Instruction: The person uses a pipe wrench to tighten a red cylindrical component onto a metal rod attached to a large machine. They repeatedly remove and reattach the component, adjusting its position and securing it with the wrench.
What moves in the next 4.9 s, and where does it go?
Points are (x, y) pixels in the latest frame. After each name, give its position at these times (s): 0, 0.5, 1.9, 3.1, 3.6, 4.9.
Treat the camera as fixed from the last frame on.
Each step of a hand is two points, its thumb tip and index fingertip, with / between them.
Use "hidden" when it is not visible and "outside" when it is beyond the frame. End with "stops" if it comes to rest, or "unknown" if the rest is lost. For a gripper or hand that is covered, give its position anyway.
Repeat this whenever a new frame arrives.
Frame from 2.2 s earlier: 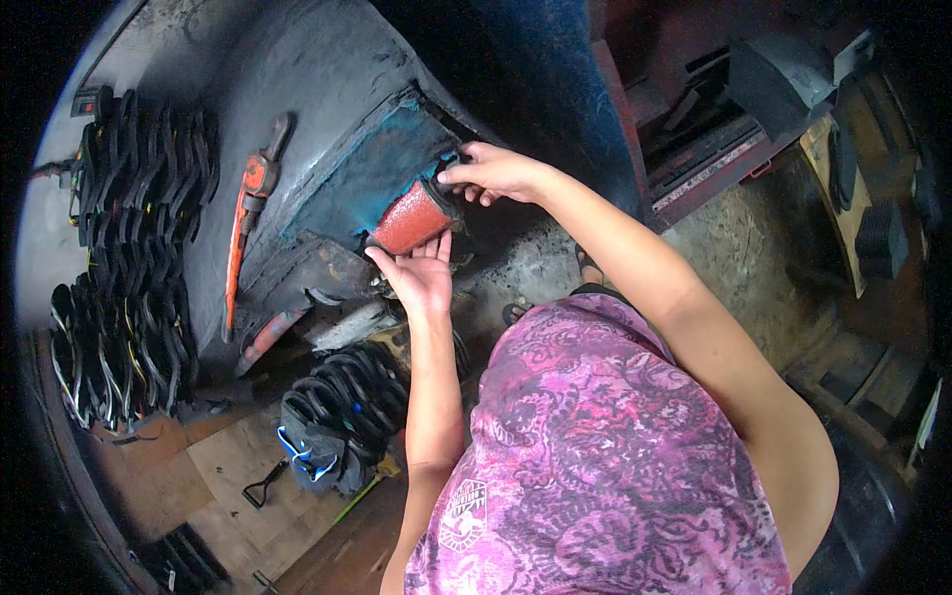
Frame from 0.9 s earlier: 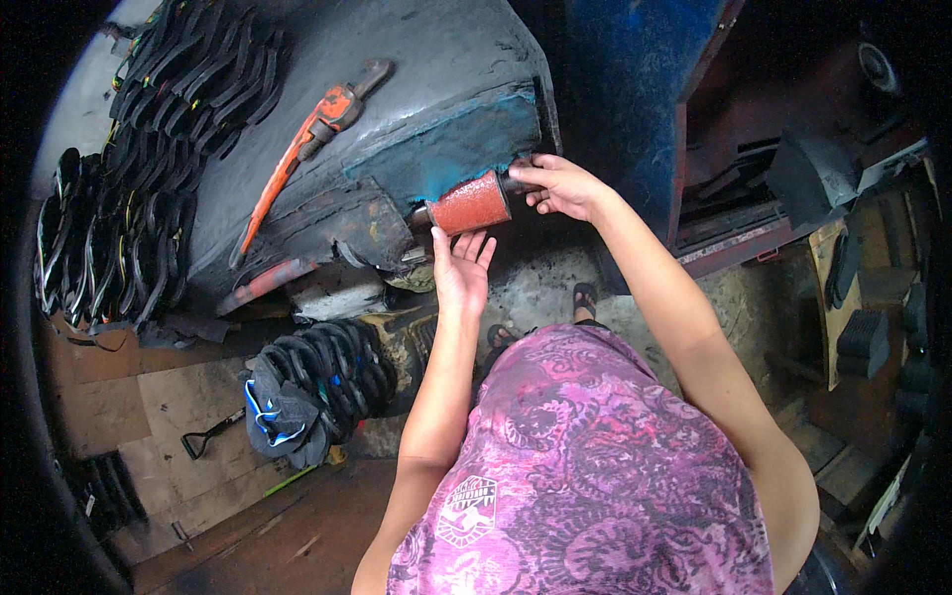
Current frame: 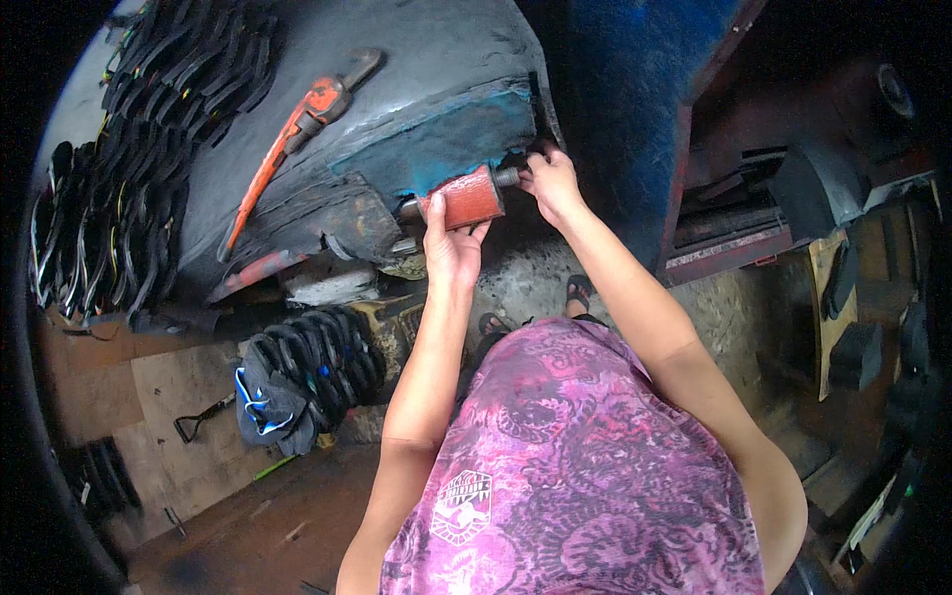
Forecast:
red cylindrical sanding drum: (464, 199) (563, 171) (664, 283) (612, 272) (620, 274) (590, 258)
metal washer: hidden (425, 206) (580, 202) (468, 241) (495, 225) (426, 205)
left hand: (435, 199)/(446, 186) (546, 165)/(552, 161) (594, 229)/(563, 183) (462, 252)/(494, 229) (496, 238)/(493, 211) (427, 232)/(435, 218)
right hand: (531, 153)/(524, 141) (595, 130)/(576, 134) (697, 284)/(667, 257) (652, 261)/(613, 243) (661, 265)/(622, 246) (626, 236)/(587, 231)

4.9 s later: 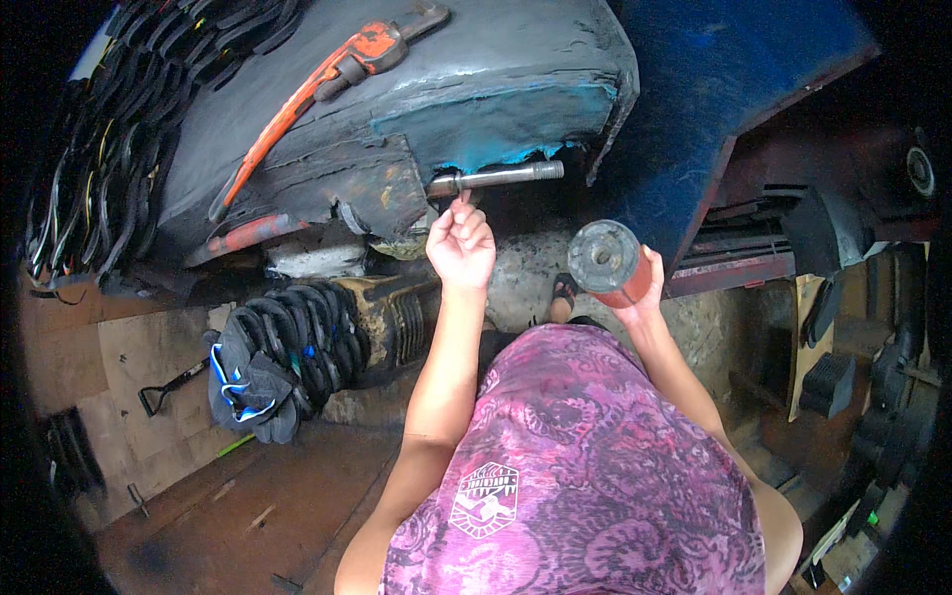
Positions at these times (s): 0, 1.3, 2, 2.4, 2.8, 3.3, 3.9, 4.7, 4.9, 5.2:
red cylindrical sanding drum: (610, 263) (592, 186) (591, 179) (594, 204) (611, 231) (590, 257) (488, 257) (362, 292) (373, 300) (388, 301)
metal washer: hidden hidden hidden hidden hidden hidden (564, 282) (550, 278) (550, 286) (548, 295)
left hand: (447, 214)/(459, 200) (593, 195)/(566, 180) (611, 192)/(553, 181) (614, 239)/(566, 207) (612, 283)/(569, 220) (601, 302)/(561, 209) (527, 302)/(421, 227) (314, 316)/(335, 267) (327, 309)/(360, 269) (348, 305)/(377, 272)
right hand: (648, 247)/(610, 235) (644, 149)/(593, 156) (645, 139)/(585, 148) (628, 176)/(594, 176) (636, 212)/(603, 203) (620, 214)/(573, 208) (572, 233)/(543, 248) (552, 232)/(530, 251) (547, 240)/(524, 259) (542, 254)/(518, 270)

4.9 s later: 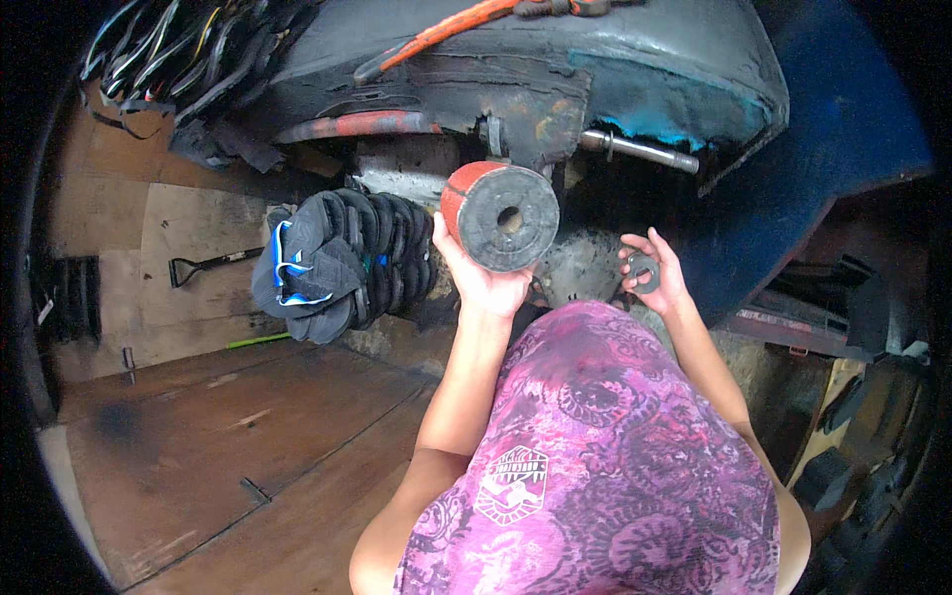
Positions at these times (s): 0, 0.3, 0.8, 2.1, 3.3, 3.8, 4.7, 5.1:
red cylindrical sanding drum: (500, 216) (511, 225) (569, 237) (686, 202) (645, 158) stops
metal washer: (643, 274) (639, 281) (664, 279) hidden (707, 246) (716, 247) (697, 234) (703, 194)
left hand: (441, 212)/(488, 185) (461, 218)/(501, 196) (515, 211)/(563, 203) (673, 222)/(645, 185) (606, 151)/(598, 150) (658, 255)/(660, 244) (665, 227)/(673, 235) (656, 209)/(669, 233)
right hand: (653, 230)/(627, 240) (646, 240)/(618, 249) (665, 243)/(636, 242) (708, 202)/(692, 210) (714, 210)/(687, 216) (749, 217)/(703, 201) (688, 270)/(701, 247) (703, 208)/(705, 195)

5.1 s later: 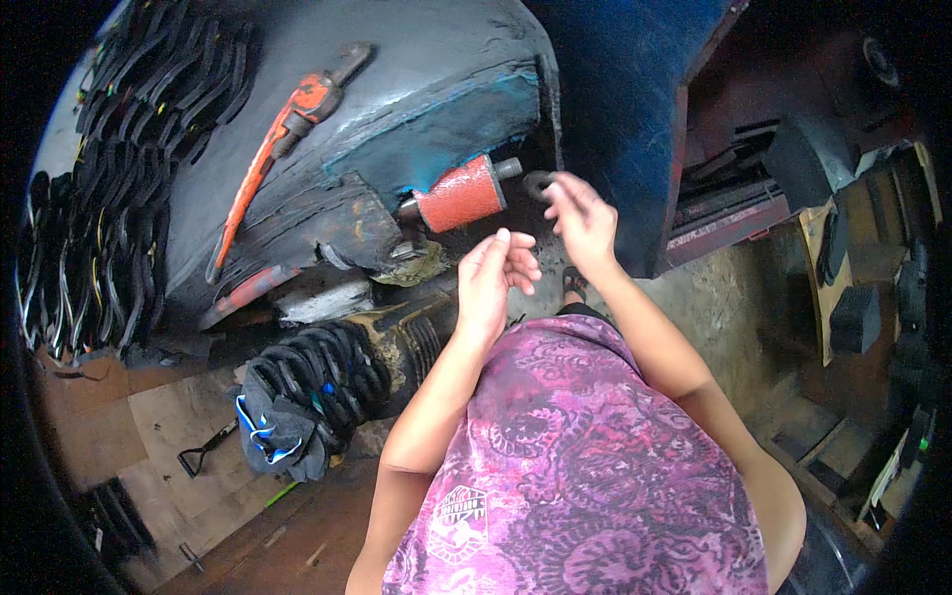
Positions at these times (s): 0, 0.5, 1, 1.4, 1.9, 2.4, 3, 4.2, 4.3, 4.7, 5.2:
metal washer: (538, 186) (500, 180) stops
metal hex nut: hidden hidden (531, 164) (525, 163) (525, 165) (522, 167) (516, 170) stops
left hand: (498, 233)/(528, 244) (455, 289)/(473, 293) (467, 285)/(484, 291) (463, 284)/(479, 288) (485, 274)/(500, 278) (501, 256)/(489, 239) (475, 185)/(451, 182) (478, 182)/(453, 185) (480, 184)/(455, 187) (484, 175)/(460, 187) (453, 237)/(454, 233)
right hand: (553, 194)/(551, 179) (509, 170)/(501, 168) (526, 146)/(520, 153) (528, 159)/(521, 154) (527, 141)/(535, 183) (524, 147)/(526, 178) (523, 157)/(519, 175) (523, 166)/(515, 165) (521, 171)/(514, 169) (518, 176)/(524, 182) (522, 168)/(533, 197)

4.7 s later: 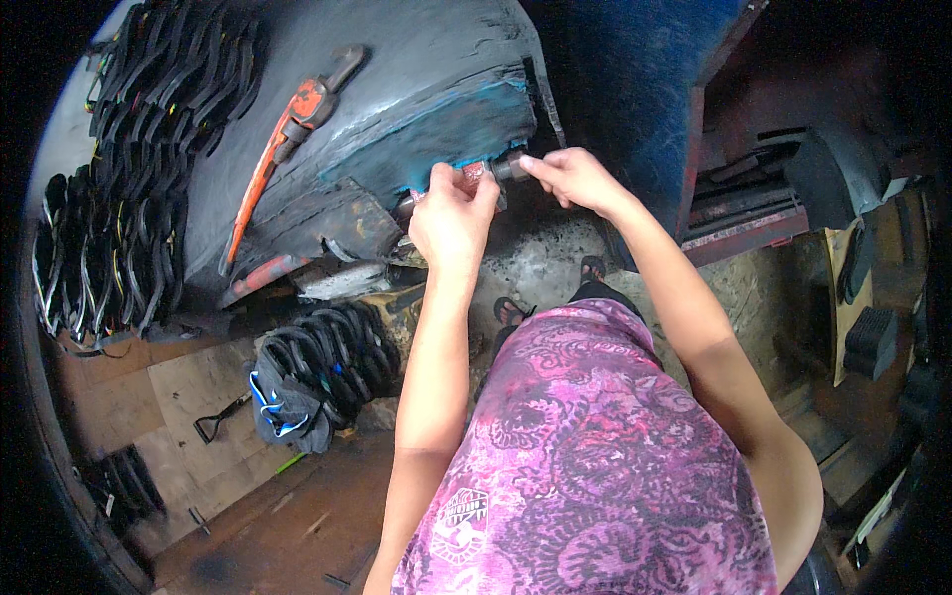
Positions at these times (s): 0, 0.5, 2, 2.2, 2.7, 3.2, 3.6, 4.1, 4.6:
orange pipe wrench: (280, 143) (280, 143) (280, 143) (283, 139) (291, 128) (284, 134) (375, 180) (573, 266) (531, 194)
left hand: (484, 175)/(460, 186) (452, 236)/(455, 230) (238, 260)/(225, 254) (248, 235)/(229, 228) (269, 206)/(249, 194) (275, 205)/(257, 217) (366, 272)/(372, 285) (559, 331)/(574, 337) (439, 236)/(481, 216)
right hand: (523, 174)/(532, 179) (526, 166)/(538, 196) (524, 159)/(541, 200) (524, 149)/(523, 178) (519, 147)/(523, 175) (521, 156)/(513, 152) (535, 228)/(520, 202) (588, 264)/(562, 264) (521, 222)/(542, 191)

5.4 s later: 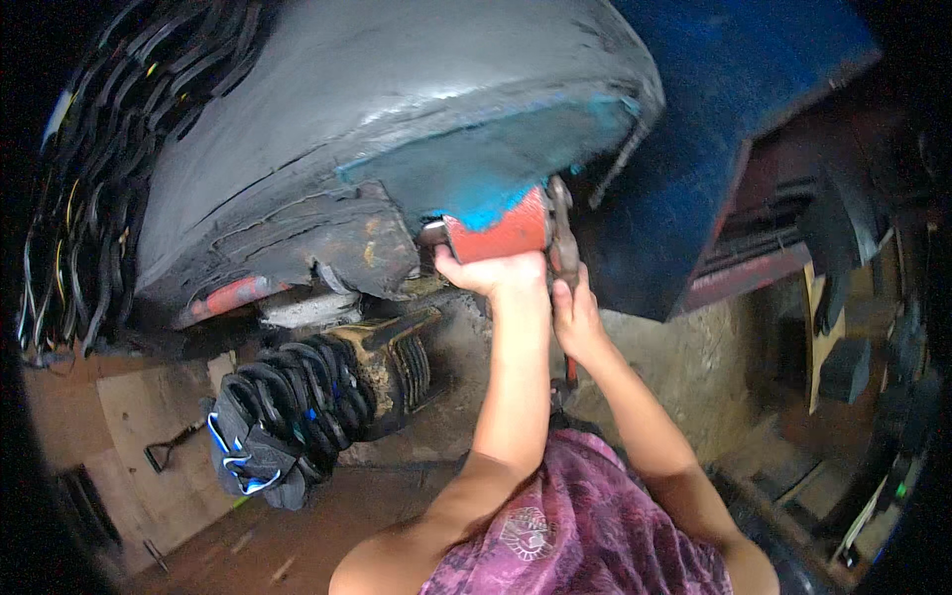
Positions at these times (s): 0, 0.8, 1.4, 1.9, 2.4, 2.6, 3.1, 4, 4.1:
orange pipe wrench: (564, 268) (582, 248) (587, 261) (576, 260) (573, 270) (572, 259) (605, 270) (632, 425) (626, 416)
left hand: (440, 242)/(453, 192) (445, 236)/(456, 185) (454, 239)/(474, 190) (439, 238)/(459, 187) (440, 243)/(449, 192) (440, 239)/(445, 185) (404, 311)/(430, 285) (367, 295)/(393, 278) (368, 294)/(397, 278)
right hand: (556, 281)/(568, 257) (564, 272)/(567, 248) (567, 273)/(554, 236) (581, 270)/(564, 258) (570, 280)/(563, 254) (572, 269)/(555, 259) (636, 264)/(589, 284) (629, 430)/(617, 455) (630, 420)/(617, 444)

